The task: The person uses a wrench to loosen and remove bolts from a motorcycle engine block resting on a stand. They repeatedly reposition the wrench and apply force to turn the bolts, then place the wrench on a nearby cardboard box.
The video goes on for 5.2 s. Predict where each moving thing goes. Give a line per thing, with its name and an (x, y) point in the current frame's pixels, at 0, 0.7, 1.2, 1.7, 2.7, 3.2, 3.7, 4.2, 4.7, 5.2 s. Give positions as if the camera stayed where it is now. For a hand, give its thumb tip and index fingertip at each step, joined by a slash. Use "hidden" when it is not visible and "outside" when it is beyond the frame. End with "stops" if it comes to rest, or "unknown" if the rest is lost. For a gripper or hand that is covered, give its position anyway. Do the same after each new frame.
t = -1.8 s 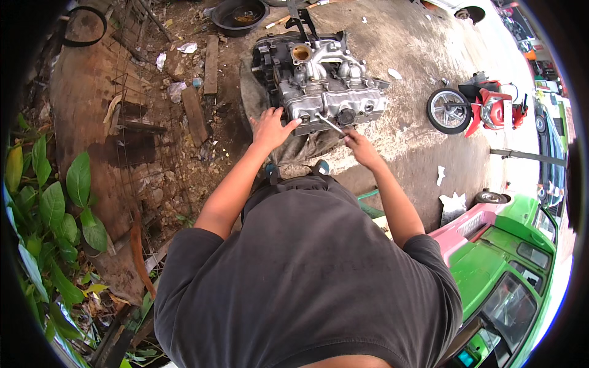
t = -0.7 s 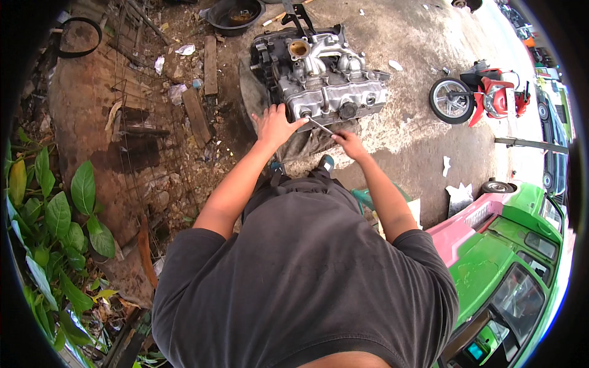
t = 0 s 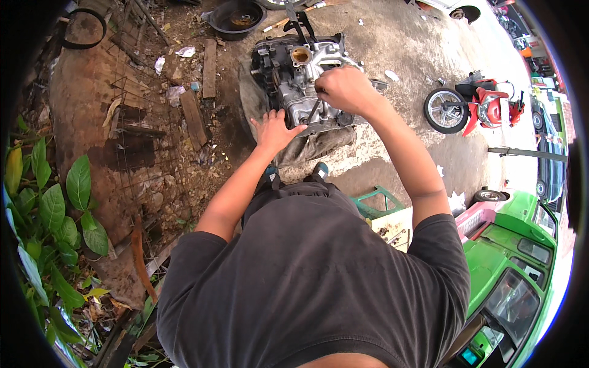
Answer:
silver metal wrench: (313, 110) (335, 133) (315, 137) (307, 136) (329, 106) (322, 115) (318, 135) (314, 135) (322, 132) (327, 108)
right hand: (328, 92)/(328, 91) (351, 142)/(350, 138) (323, 149)/(322, 146) (315, 148)/(315, 146) (351, 93)/(351, 85) (345, 106)/(348, 102) (328, 145)/(330, 150) (322, 146)/(322, 149) (339, 142)/(339, 139) (347, 96)/(345, 85)

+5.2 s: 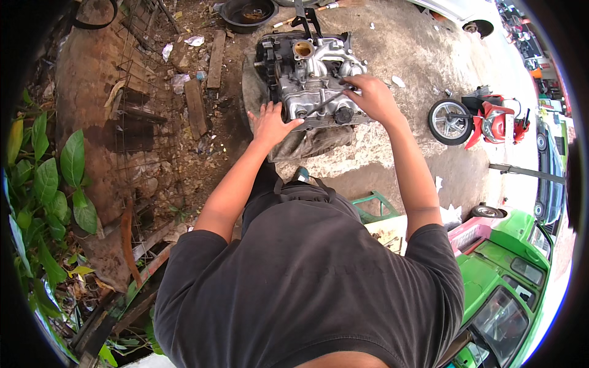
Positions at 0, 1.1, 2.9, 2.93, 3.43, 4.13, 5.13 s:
silver metal wrench: (325, 103) (313, 131) (328, 129) (327, 130) (309, 130) (331, 122) (328, 118)
right hand: (346, 93)/(345, 82) (321, 143)/(321, 146) (339, 139)/(338, 137) (335, 144)/(335, 143) (317, 141)/(315, 146) (356, 129)/(359, 125) (344, 130)/(345, 125)

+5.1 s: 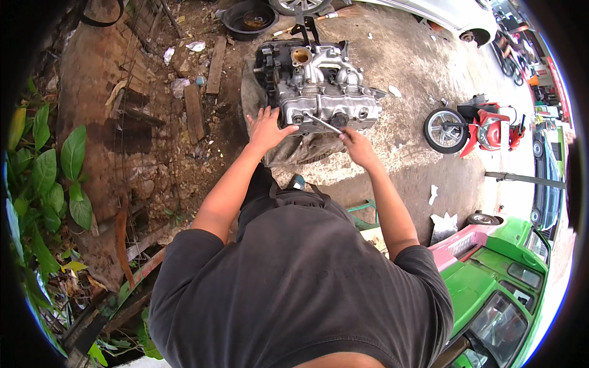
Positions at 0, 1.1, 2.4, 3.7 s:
silver metal wrench: (324, 123) (315, 134) (298, 113) (308, 119)
left hand: (297, 129)/(275, 108) (297, 126)/(274, 107) (276, 124)/(274, 106) (273, 122)/(281, 105)
right hand: (339, 135)/(340, 131) (328, 145)/(330, 142) (297, 121)/(305, 125) (306, 124)/(316, 128)

